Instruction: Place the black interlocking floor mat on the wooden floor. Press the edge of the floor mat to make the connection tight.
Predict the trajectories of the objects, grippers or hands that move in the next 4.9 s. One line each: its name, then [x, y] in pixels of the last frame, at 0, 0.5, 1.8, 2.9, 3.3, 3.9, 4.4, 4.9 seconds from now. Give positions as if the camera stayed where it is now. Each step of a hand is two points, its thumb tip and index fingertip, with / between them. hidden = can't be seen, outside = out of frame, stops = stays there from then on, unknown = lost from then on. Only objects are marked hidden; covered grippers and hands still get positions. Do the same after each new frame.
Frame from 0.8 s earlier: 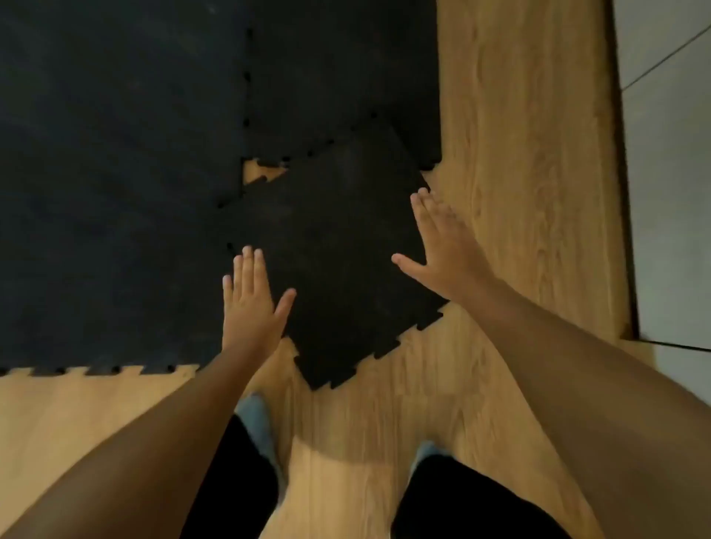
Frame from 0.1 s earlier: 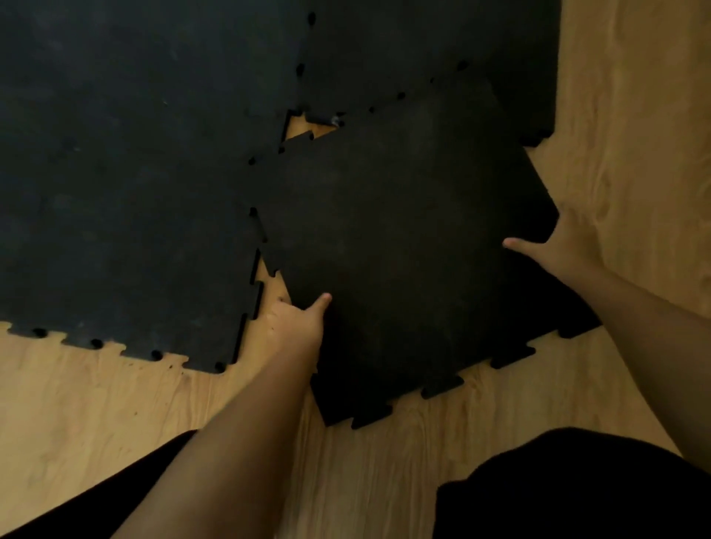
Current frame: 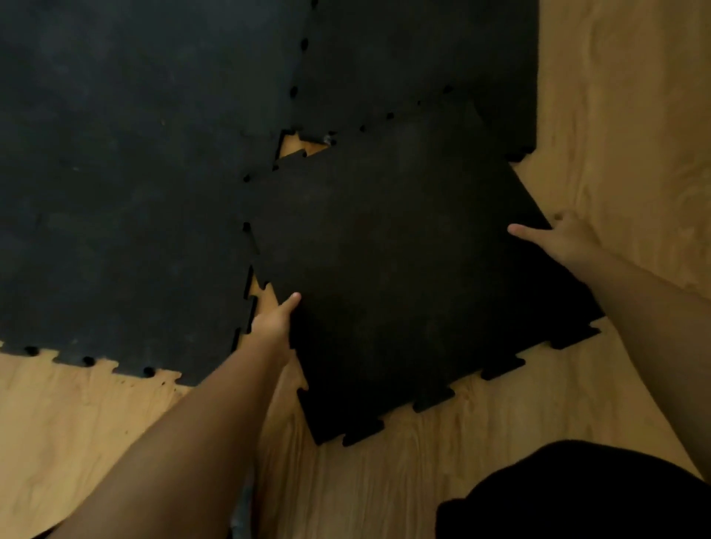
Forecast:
black interlocking floor mat tile: [407, 262] [377, 275] [399, 280] [385, 258] stops
left hand: [298, 291]/[267, 317] [260, 230]/[241, 242] [257, 281]/[244, 254] [251, 323]/[224, 294] [255, 308]/[231, 290] [253, 308]/[234, 293] [251, 303]/[235, 289] [265, 257]/[236, 234]
right hand: [510, 224]/[562, 216] [508, 292]/[528, 306] [504, 321]/[560, 340] [248, 325]/[246, 281] [225, 290]/[221, 263] [232, 289]/[221, 264] [212, 278]/[204, 258] [233, 218]/[233, 190]

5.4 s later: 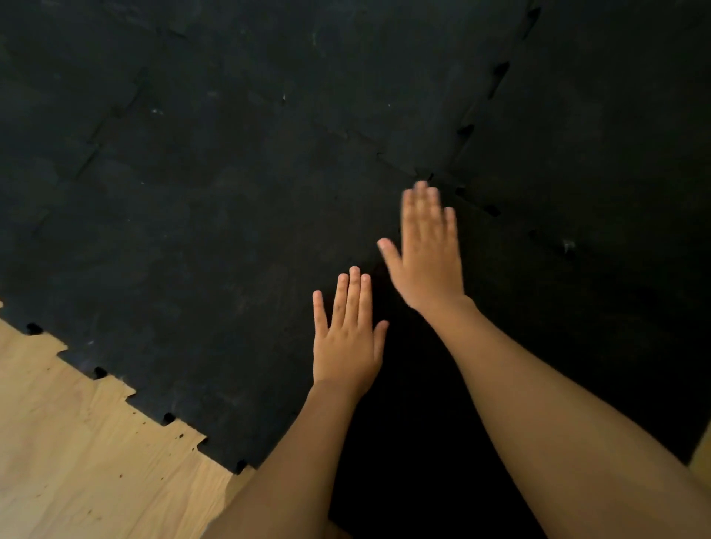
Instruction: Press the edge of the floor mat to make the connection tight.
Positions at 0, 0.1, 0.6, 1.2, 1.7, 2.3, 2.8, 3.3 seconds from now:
left hand: [379, 317]/[357, 274] [383, 313]/[365, 271] [429, 277]/[412, 234] [474, 244]/[466, 196] [518, 287]/[531, 236] [557, 322]/[578, 266] [581, 334]/[613, 280] [583, 348]/[589, 286]
right hand: [383, 244]/[408, 195] [391, 244]/[423, 198] [418, 240]/[430, 195] [479, 258]/[502, 213] [548, 290]/[583, 255] [599, 317]/[648, 287] [625, 360]/[704, 323] [619, 372]/[694, 333]

